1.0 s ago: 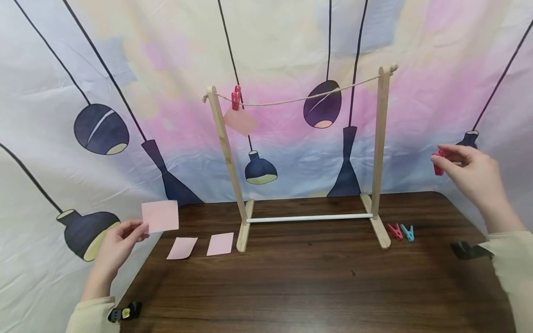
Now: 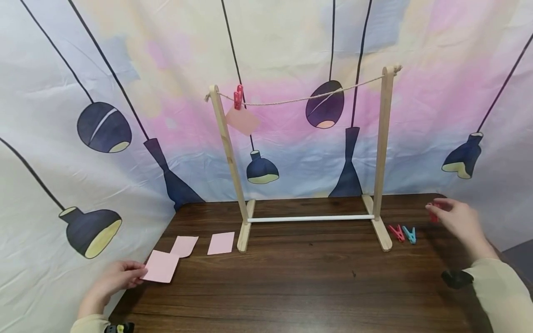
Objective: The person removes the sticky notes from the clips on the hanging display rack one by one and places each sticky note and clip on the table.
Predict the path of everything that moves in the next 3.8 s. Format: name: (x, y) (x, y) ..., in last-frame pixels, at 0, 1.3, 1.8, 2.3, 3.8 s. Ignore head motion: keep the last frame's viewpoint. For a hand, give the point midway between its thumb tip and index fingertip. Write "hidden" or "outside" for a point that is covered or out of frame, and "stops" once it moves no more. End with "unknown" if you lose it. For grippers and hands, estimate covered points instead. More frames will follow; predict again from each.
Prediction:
red clip: (434, 212) hidden (429, 233) (427, 233) hidden
left hand: (138, 273) (141, 280) (140, 278) (141, 272) (214, 212)

